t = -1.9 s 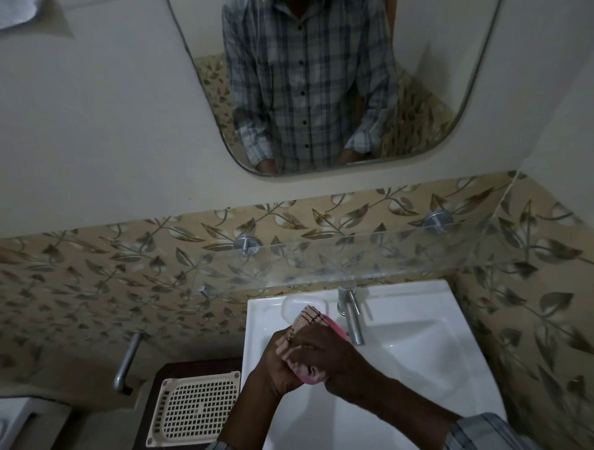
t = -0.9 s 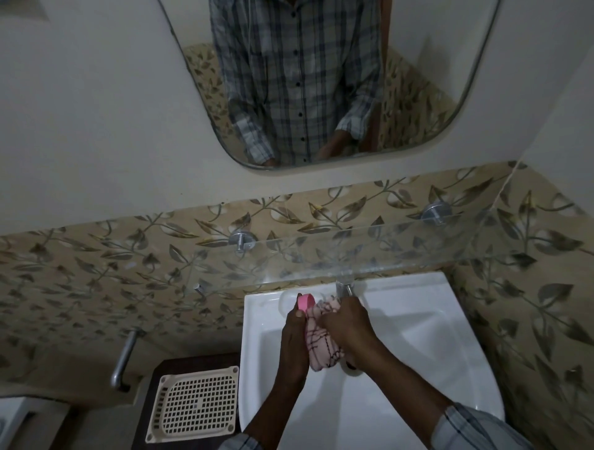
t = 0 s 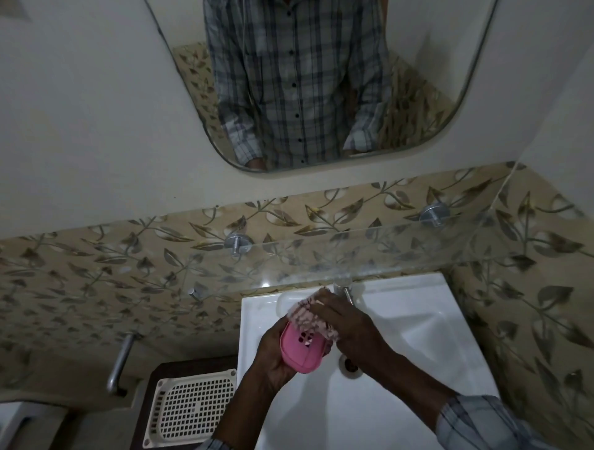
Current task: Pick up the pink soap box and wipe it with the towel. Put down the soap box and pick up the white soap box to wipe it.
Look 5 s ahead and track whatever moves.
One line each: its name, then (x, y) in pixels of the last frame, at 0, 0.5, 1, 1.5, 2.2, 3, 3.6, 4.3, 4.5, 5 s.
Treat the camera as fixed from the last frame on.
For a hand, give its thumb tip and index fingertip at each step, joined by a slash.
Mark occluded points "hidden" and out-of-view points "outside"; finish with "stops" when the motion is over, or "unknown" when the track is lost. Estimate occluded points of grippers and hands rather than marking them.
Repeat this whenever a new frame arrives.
pink slotted soap box half: (303, 345) (296, 335) (290, 326) (275, 332) (278, 345) (324, 345) (403, 294) (392, 299) stops
pink checked towel: (312, 317) (308, 331) (304, 347) (336, 337) (310, 322) (295, 305) (291, 328) (304, 321) (304, 317) (325, 335)

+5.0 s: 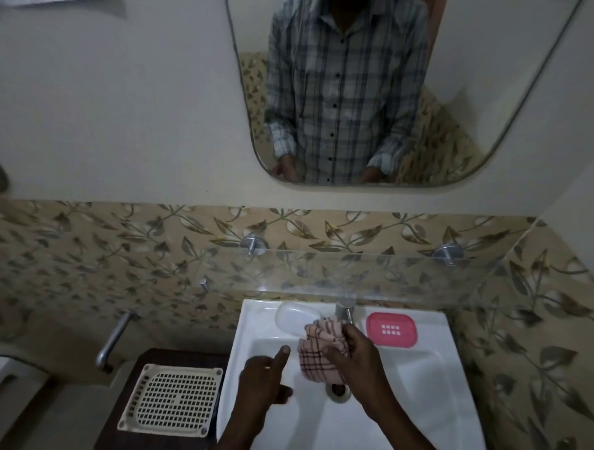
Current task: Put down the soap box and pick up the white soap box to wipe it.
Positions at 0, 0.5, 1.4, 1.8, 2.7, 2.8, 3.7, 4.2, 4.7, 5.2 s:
white patterned soap box half: (297, 318) (297, 318) (297, 318) (300, 321) (318, 350) (323, 348) (309, 361) (303, 348) (314, 350) (308, 341)
pink checked towel: (322, 351) (321, 364) (331, 369) (359, 375) (376, 380) (378, 379) (355, 366) (336, 349) (340, 344) (325, 346)
left hand: (291, 348)/(282, 366) (301, 357)/(317, 355) (306, 339)/(314, 357) (287, 312)/(273, 312) (292, 354)/(301, 343) (296, 355)/(306, 345) (302, 348)/(309, 330) (310, 349)/(313, 329) (314, 330)/(319, 319) (298, 316)/(329, 320)
right hand: (326, 351)/(327, 334) (328, 352)/(331, 347) (328, 369)/(347, 337) (367, 376)/(365, 358) (383, 381)/(381, 368) (384, 379)/(383, 368) (353, 360)/(357, 343) (335, 349)/(334, 338) (335, 338)/(339, 326) (319, 348)/(314, 329)

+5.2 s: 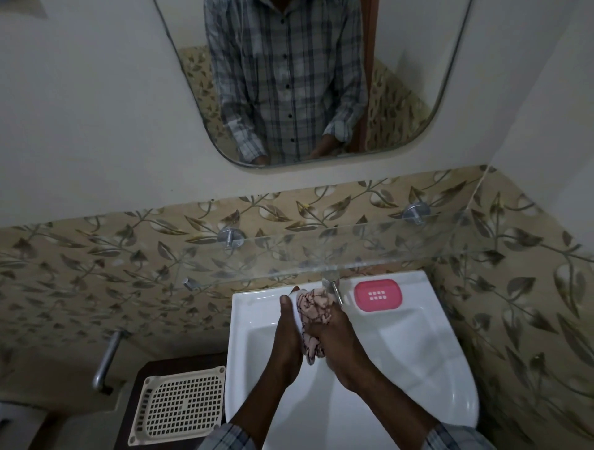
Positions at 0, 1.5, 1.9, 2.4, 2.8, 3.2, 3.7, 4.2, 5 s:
white patterned soap box half: (298, 318) (295, 319) (302, 321) (293, 323) (311, 345) (312, 354) (317, 365) (301, 328) (302, 317)
pink checked towel: (314, 319) (311, 327) (323, 323) (305, 336) (342, 319) (299, 318) (314, 334) (306, 308) (308, 287)
left hand: (284, 296)/(315, 295) (279, 275)/(304, 297) (295, 309)/(303, 294) (262, 280)/(306, 302) (297, 327)/(312, 321) (295, 321)/(294, 298) (297, 342)/(303, 320) (280, 304)/(284, 286) (292, 296)/(271, 281)
right hand: (309, 322)/(301, 305) (292, 354)/(306, 297) (302, 324)/(308, 303) (303, 354)/(301, 304) (339, 313)/(346, 291) (305, 330)/(298, 302) (320, 340)/(318, 329) (315, 317)/(308, 306) (313, 293)/(314, 292)

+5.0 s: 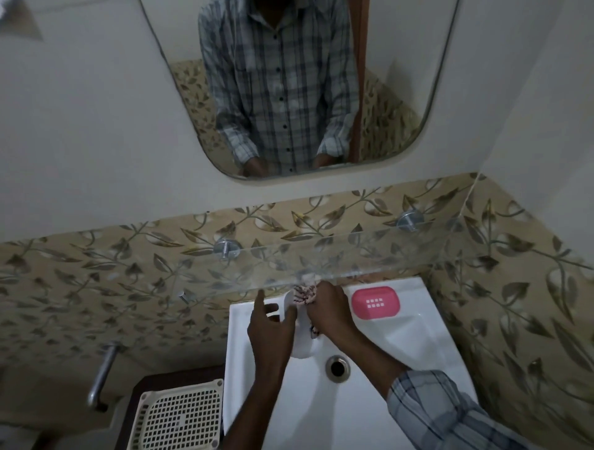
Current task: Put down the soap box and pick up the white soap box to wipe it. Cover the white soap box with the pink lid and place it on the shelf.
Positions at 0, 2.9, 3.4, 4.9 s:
white patterned soap box half: (300, 327) (273, 342) (285, 330) (279, 334)
pink checked towel: (305, 296) (291, 346) (309, 348) (281, 309)
left hand: (290, 305)/(268, 291) (242, 323)/(266, 323) (276, 318)/(284, 327) (288, 329)/(281, 320)
right hand: (311, 302)/(312, 301) (294, 351)/(287, 336) (295, 344)/(301, 325) (374, 304)/(376, 300)

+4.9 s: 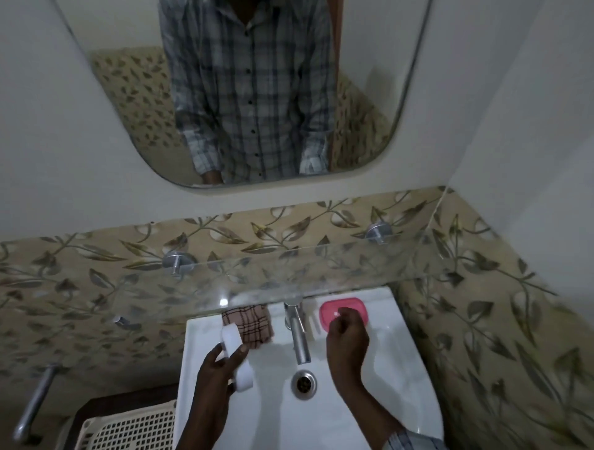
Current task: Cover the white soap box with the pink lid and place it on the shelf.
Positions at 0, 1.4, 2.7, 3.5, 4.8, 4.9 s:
pink slotted soap box half: (343, 312) (277, 342) (284, 336) (282, 347) (287, 375) (288, 374)
white patterned soap box half: (237, 356) (261, 341) (272, 342) (271, 349) (285, 353) (285, 353)
left hand: (247, 351)/(240, 340) (276, 332)/(282, 329) (289, 339)/(293, 329) (289, 339)/(292, 336) (268, 366)/(268, 362) (268, 366)/(267, 364)
right hand: (340, 320)/(343, 315) (273, 337)/(277, 317) (278, 356)/(287, 318) (255, 386)/(284, 322) (308, 348)/(308, 353) (308, 348)/(307, 355)

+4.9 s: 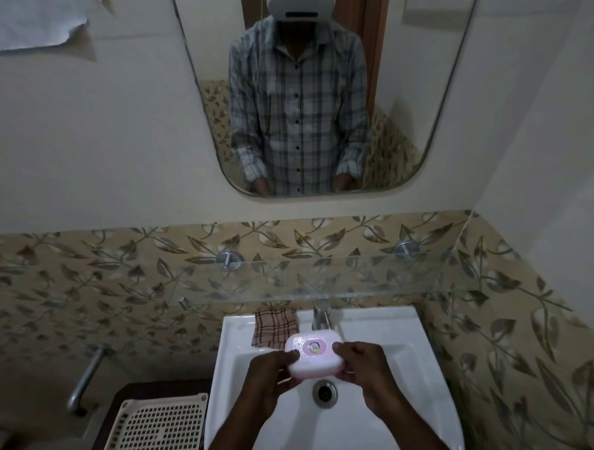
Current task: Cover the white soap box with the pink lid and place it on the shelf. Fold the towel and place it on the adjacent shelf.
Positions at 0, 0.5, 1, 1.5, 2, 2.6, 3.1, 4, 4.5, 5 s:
pink slotted soap box half: (316, 371) (322, 295) (322, 283) (322, 282) (323, 281) (323, 281) (323, 281) hidden hidden hidden
white patterned soap box half: (315, 352) (321, 273) (321, 266) (321, 264) (321, 264) (321, 264) (321, 264) hidden hidden hidden
pink checked towel: (275, 328) (275, 328) (275, 328) (275, 328) (275, 328) (274, 324) (267, 352) (133, 436) (149, 433) (144, 434)
left hand: (299, 361)/(297, 360) (301, 273)/(294, 275) (308, 263)/(295, 269) (308, 265)/(295, 271) (255, 331)/(259, 356) (269, 323)/(272, 329) (265, 349)/(267, 340) (94, 448)/(99, 433) (119, 429)/(125, 421) (130, 440)/(127, 428)
right hand: (335, 350)/(334, 355) (347, 268)/(351, 266) (343, 258)/(347, 268) (342, 258)/(348, 270) (294, 322)/(288, 322) (276, 352)/(276, 326) (278, 337)/(268, 343) (169, 426)/(169, 413) (183, 431)/(187, 415) (156, 448)/(166, 417)

